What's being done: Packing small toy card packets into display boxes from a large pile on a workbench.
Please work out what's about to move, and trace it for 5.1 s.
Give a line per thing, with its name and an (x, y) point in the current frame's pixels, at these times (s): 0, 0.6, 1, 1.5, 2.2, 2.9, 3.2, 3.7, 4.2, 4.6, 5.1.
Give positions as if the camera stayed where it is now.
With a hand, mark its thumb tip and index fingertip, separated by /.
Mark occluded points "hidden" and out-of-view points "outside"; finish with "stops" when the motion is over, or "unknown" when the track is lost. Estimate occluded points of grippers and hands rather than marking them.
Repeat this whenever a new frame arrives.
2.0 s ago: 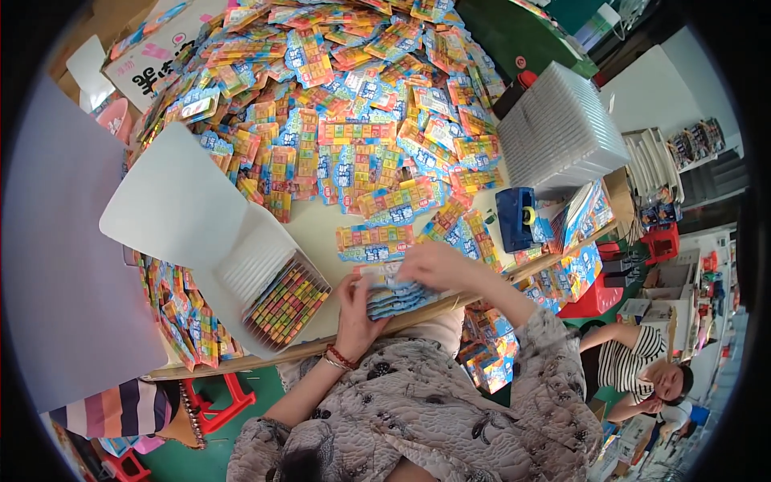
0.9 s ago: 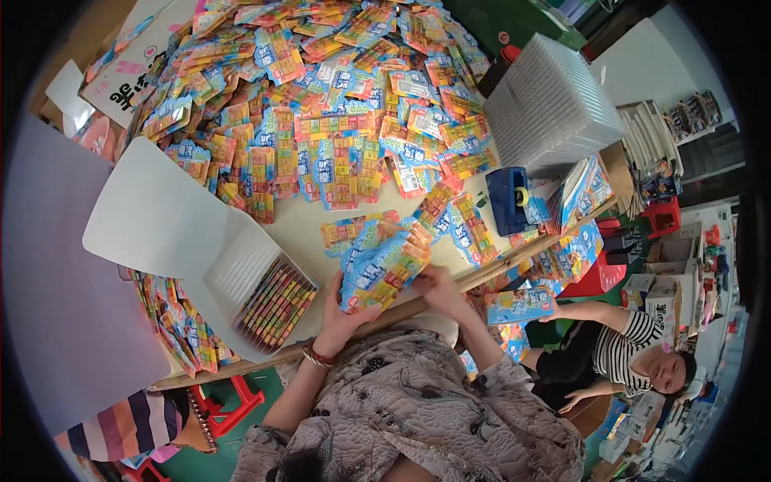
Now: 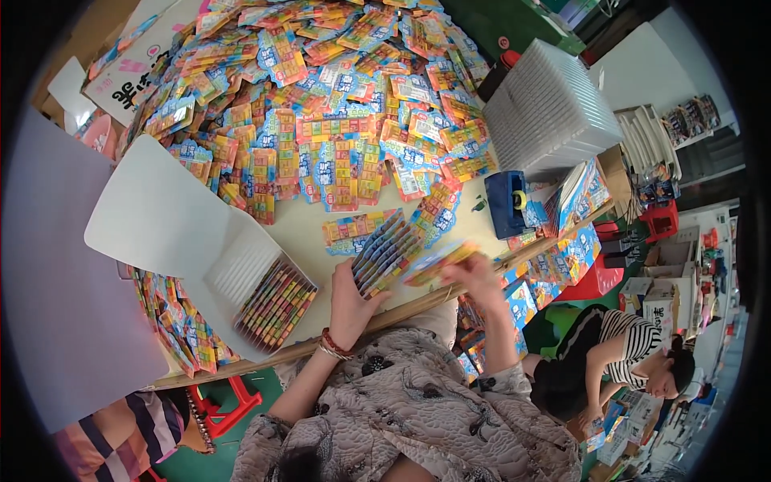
stack of colorful card packets: (384, 254) (396, 285) (390, 279) (380, 247) (388, 246) (402, 267) (398, 267) (400, 268) (402, 272) (397, 268) (399, 266)
colorful toy card packet: (357, 231) (357, 231) (362, 240) (421, 265) hidden hidden hidden hidden hidden hidden hidden
colorful toy card packet: hidden hidden hidden hidden hidden (415, 128) (414, 152) (406, 237) (404, 239) hidden hidden
colorful toy card packet: hidden hidden hidden hidden hidden hidden hidden (458, 156) (437, 149) (395, 203) (416, 234)
left hand: (386, 294)/(357, 259) (379, 312)/(370, 274) (381, 308)/(364, 272) (395, 292)/(346, 244) (382, 285)/(355, 236) (390, 300)/(375, 254) (389, 299)/(373, 256) (389, 303)/(371, 244) (386, 306)/(374, 249) (383, 309)/(363, 251) (390, 302)/(348, 239)
right hand: (448, 263)/(449, 253) (403, 224)/(399, 207) (387, 231)/(376, 211) (419, 280)/(416, 266) (439, 152)/(446, 126) (434, 152)/(414, 122) (436, 159)/(428, 143) (438, 222)/(418, 218) (448, 148)/(474, 141) (399, 198)/(392, 186) (469, 216)/(428, 217)

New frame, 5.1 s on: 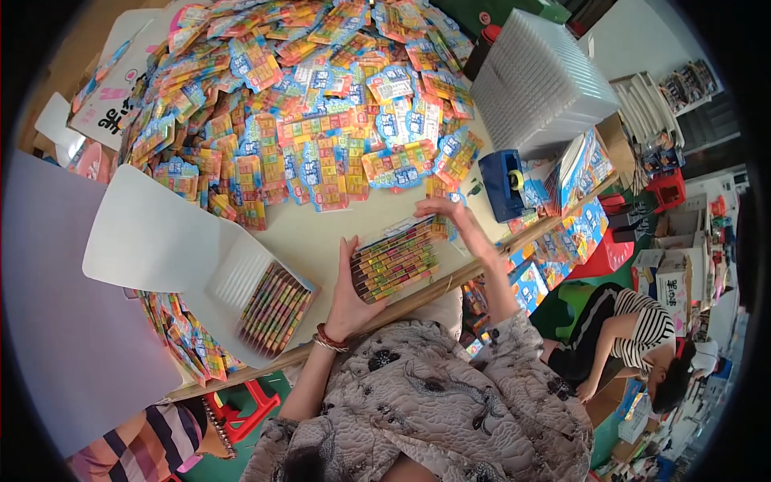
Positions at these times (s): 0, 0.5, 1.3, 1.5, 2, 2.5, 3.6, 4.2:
stack of colorful card packets: (394, 260) (391, 269) (388, 266) (391, 266) (387, 276) stops
left hand: (389, 297)/(340, 238) (387, 306)/(331, 244) (382, 301)/(335, 242) (382, 301)/(333, 242) (376, 304)/(349, 257) (374, 309)/(344, 253) (375, 308)/(349, 258) (377, 307)/(350, 256)
right hand: (461, 202)/(420, 207) (435, 235)/(412, 220) (424, 233)/(410, 214) (454, 229)/(424, 206) (469, 288)/(465, 267) (451, 304)/(463, 275) (458, 265)/(459, 232) (446, 260)/(448, 224)

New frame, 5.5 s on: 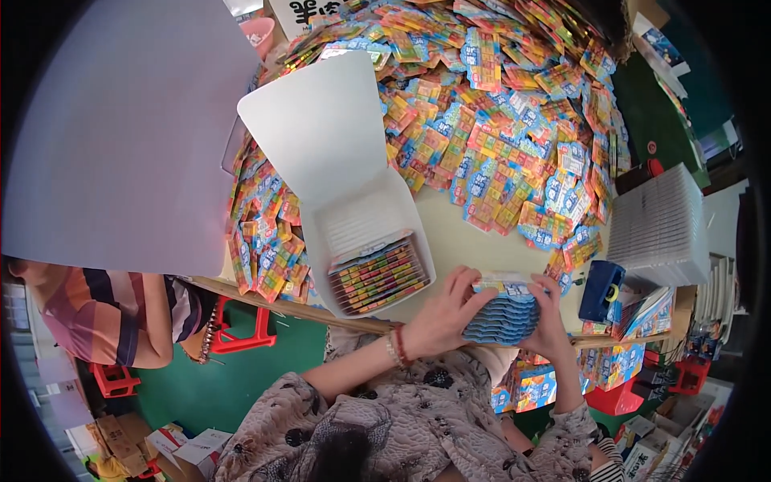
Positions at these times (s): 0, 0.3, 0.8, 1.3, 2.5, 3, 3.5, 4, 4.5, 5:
stack of colorful card packets: (501, 313) (364, 228) (369, 219) (372, 222) (379, 223) (377, 220) (378, 219) (375, 221) (376, 219) (369, 216)
left hand: (473, 325)/(496, 288) (347, 265)/(333, 199) (357, 250)/(338, 196) (355, 254)/(347, 186) (343, 222)/(347, 210) (345, 212)/(349, 211) (342, 214)/(345, 214) (337, 211)/(339, 212) (349, 217)/(354, 186) (346, 243)/(345, 232)
right hand: (504, 339)/(528, 285) (397, 254)/(386, 184) (396, 235)/(379, 182) (406, 237)/(384, 185) (388, 189)/(383, 188) (388, 187)/(381, 185) (390, 185)/(379, 182) (383, 188)/(380, 188) (400, 193)/(387, 184) (398, 249)/(394, 241)

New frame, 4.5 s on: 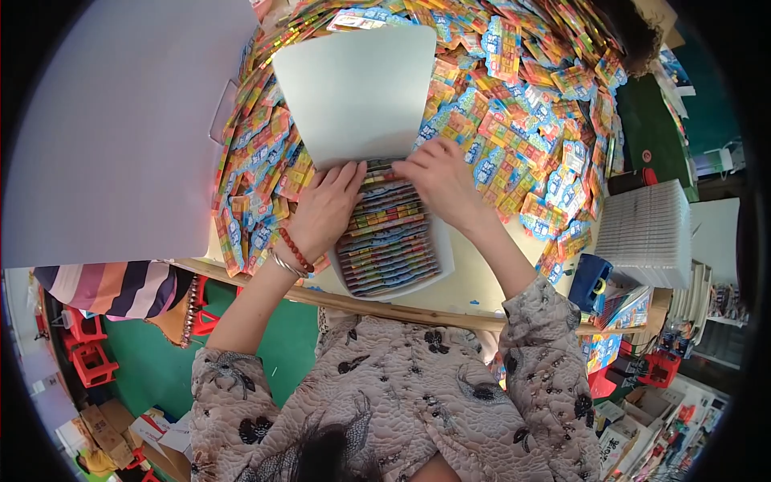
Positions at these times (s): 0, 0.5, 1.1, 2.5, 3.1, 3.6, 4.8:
white and blue display box with lid: (383, 225) (383, 225) (383, 225) (467, 247) (457, 237) (451, 241) (451, 242)
stack of colorful card packets: (385, 199) (378, 196) (379, 192) (482, 226) stops
left hand: (355, 195)/(363, 162) (352, 222)/(352, 212) (347, 220)/(346, 213) (482, 280)/(491, 238) (400, 208)/(413, 185) (381, 221)/(409, 195) (390, 238)/(405, 213)
right hand: (413, 174)/(400, 164) (407, 232)/(403, 223) (405, 225)/(399, 222) (502, 240)/(505, 217) (446, 268)/(449, 261) (475, 189)/(475, 179) (485, 244)/(487, 239)

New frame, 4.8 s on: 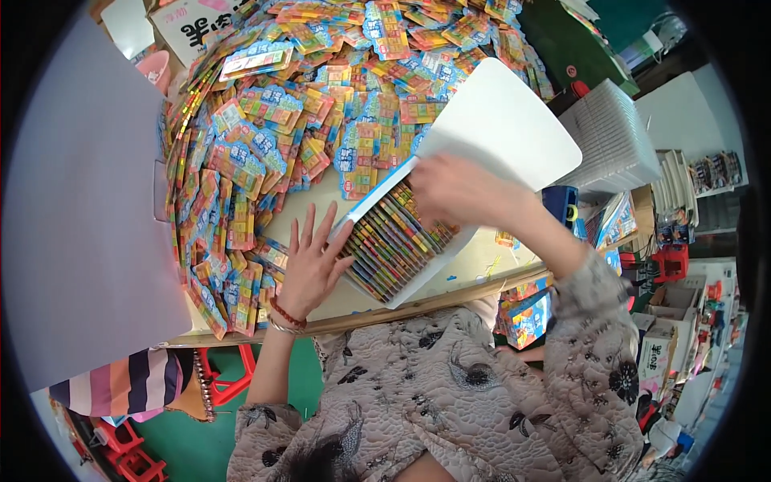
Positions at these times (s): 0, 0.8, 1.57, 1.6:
white and blue display box with lid: (404, 231) (398, 224) (418, 220) (418, 219)
left hand: (345, 250)/(349, 221) (394, 303)/(402, 279) (392, 189)/(384, 155) (387, 177)/(380, 145)
right hand: (438, 220)/(438, 214) (425, 274)/(469, 233) (465, 179)/(466, 175) (464, 178)/(466, 172)

